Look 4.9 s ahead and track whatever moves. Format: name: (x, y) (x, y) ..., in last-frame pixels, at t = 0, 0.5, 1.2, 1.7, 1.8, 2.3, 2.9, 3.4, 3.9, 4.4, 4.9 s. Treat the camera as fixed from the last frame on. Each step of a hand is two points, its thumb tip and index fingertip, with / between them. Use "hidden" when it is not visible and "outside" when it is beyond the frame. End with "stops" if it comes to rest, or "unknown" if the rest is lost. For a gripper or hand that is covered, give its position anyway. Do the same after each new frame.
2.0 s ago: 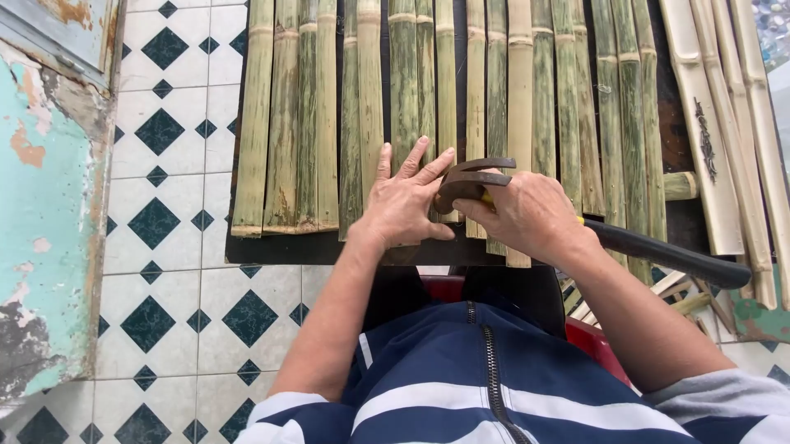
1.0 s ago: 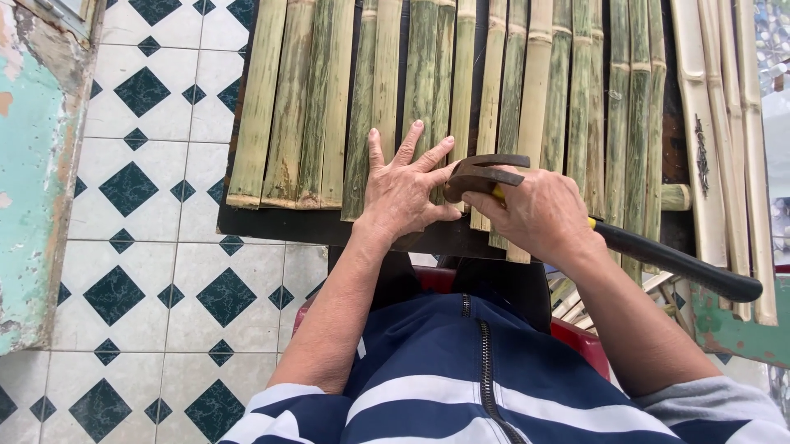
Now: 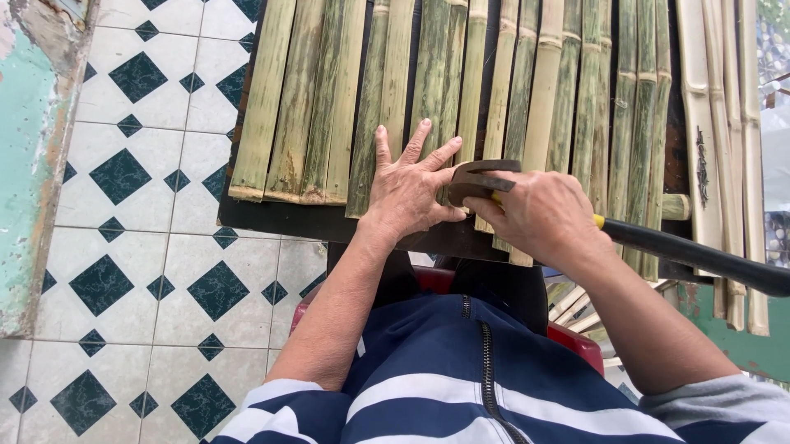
claw hammer with yellow and black handle: (605, 224) (618, 221) (621, 219) (608, 228) (607, 229) (618, 230) (612, 225) (602, 233) (620, 223) (626, 223) (607, 227)
left hand: (465, 219)/(468, 166) (465, 220)/(462, 169) (467, 219)/(462, 171) (449, 123)/(457, 107) (433, 88)/(462, 92) (454, 85)/(499, 96) (457, 89)/(491, 98) (461, 92)/(490, 97) stops
right hand: (470, 195)/(502, 202) (464, 180)/(506, 194) (470, 176)/(506, 181) (470, 192)/(504, 191) (467, 192)/(502, 193) (471, 185)/(511, 198) (469, 198)/(501, 193) (467, 197)/(499, 200) (475, 186)/(510, 200) (474, 177)/(512, 191) (468, 195)/(504, 199)

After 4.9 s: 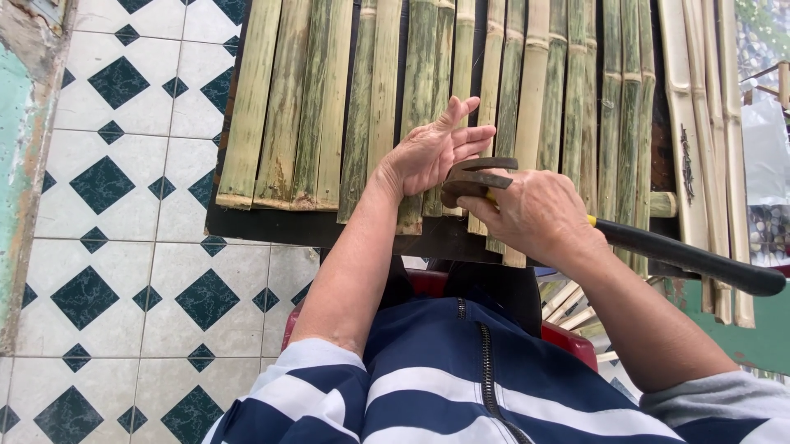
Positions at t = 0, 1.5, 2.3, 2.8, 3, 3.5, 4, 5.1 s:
claw hammer with yellow and black handle: (597, 224) (520, 201) (417, 161) (327, 237) (330, 238) (335, 237) (336, 247) (330, 251)
left hand: (450, 97)/(476, 99) (514, 148)/(491, 89) (443, 156)/(441, 133) (460, 202)/(422, 194) (464, 210)/(423, 201) (463, 199)/(430, 202) (468, 193)/(446, 186) (464, 192)/(439, 177)
right hand: (459, 196)/(495, 198) (478, 121)/(479, 62) (477, 113)/(462, 164) (475, 115)/(433, 130) stops

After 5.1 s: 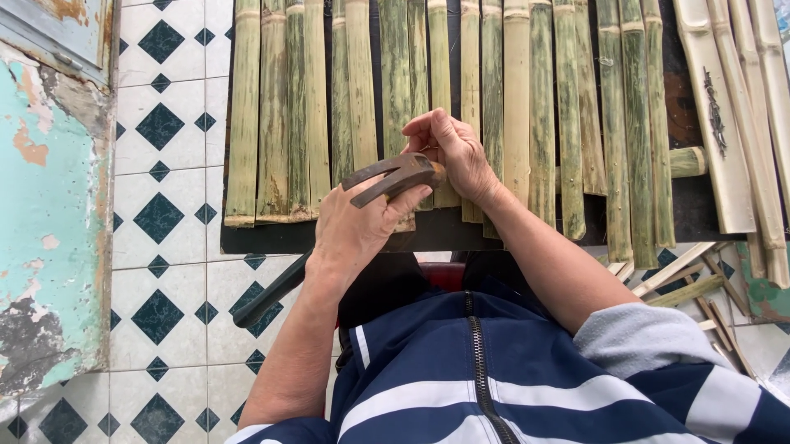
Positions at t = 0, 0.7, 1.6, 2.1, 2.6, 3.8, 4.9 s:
claw hammer with yellow and black handle: (306, 261) (307, 261) (351, 150) (478, 154) (551, 211) (528, 230) (507, 224)
left hand: (427, 188)/(409, 176) (429, 183)/(413, 174) (395, 138)/(395, 154) (469, 157)/(468, 96) (458, 196)/(448, 190) (445, 190)/(438, 187) (442, 189)/(436, 190)
right hand: (439, 108)/(406, 128) (437, 107)/(406, 131) (464, 86)/(413, 107) (465, 176)/(453, 147) (533, 214)/(527, 199) (518, 229)/(494, 228) (503, 234)/(479, 229)

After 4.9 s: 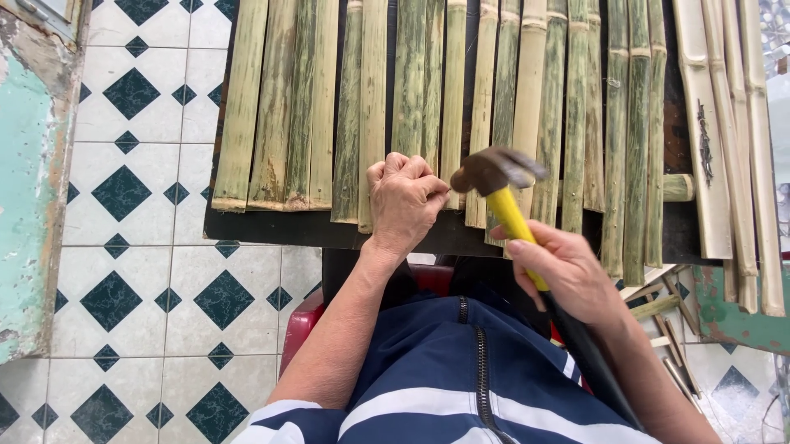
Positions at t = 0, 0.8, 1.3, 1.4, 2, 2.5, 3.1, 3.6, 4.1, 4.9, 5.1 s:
claw hammer with yellow and black handle: (521, 237) (521, 238) (515, 237) (516, 237) (516, 239) (516, 238) (517, 243) (540, 230) (546, 231) stops
right hand: (517, 246)/(490, 239) (514, 248)/(490, 244) (508, 248)/(485, 242) (511, 248)/(487, 242) (510, 251)/(487, 245) (511, 250)/(488, 243) (509, 259)/(490, 234) (518, 231)/(513, 215) (525, 231)/(521, 207) (528, 231)/(522, 214) (526, 231)/(523, 218)

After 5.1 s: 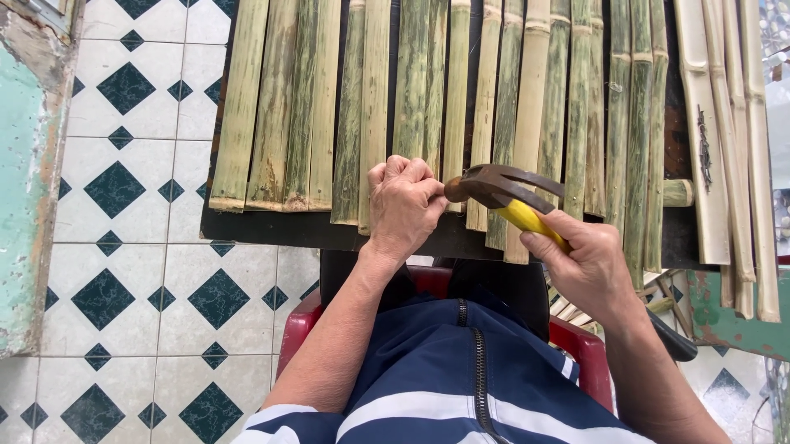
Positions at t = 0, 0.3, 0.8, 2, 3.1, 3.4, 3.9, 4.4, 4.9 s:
left hand: (445, 198)/(440, 198) (447, 200)/(442, 198) (449, 199)/(442, 199) (446, 197)/(440, 199) (448, 199)/(442, 200) (448, 200)/(443, 199) (444, 209)/(444, 193) (442, 217)/(441, 190) (441, 220)/(443, 191)
right hand: (529, 236)/(526, 222) (524, 233)/(520, 217) (531, 232)/(525, 218) (529, 232)/(525, 216) (527, 238)/(525, 195) (530, 237)/(527, 195) (528, 239)/(522, 200) (531, 238)/(527, 198) (527, 237)/(519, 200)

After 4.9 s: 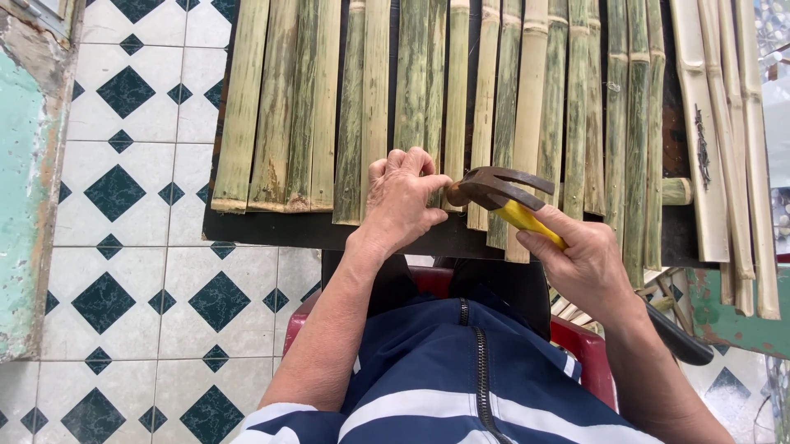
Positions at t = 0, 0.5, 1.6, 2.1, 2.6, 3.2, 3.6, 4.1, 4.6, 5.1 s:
claw hammer with yellow and black handle: (553, 238) (558, 235) (595, 201) stops
thin pale bamboo strip: (722, 117) (722, 117) (755, 65) (758, 89) (602, 32) (490, 136) (464, 127) (380, 65) (418, 105) (467, 121)
left hand: (442, 220)/(444, 191) (442, 221)/(444, 191) (452, 220)/(455, 187) (455, 227)/(458, 187) (480, 155)/(469, 118) (451, 138)/(448, 123) (456, 140)/(444, 113) (471, 137)/(459, 108) (393, 115)/(386, 95) (381, 121)/(371, 106)
right hand: (528, 236)/(521, 200) (529, 233)/(525, 194) (725, 163)/(745, 161) (733, 184)/(728, 187) (692, 175)/(696, 178) (535, 153)/(534, 157) (536, 156)/(537, 155) (537, 166)/(544, 173) (669, 152)/(646, 144) (662, 173)/(654, 161)

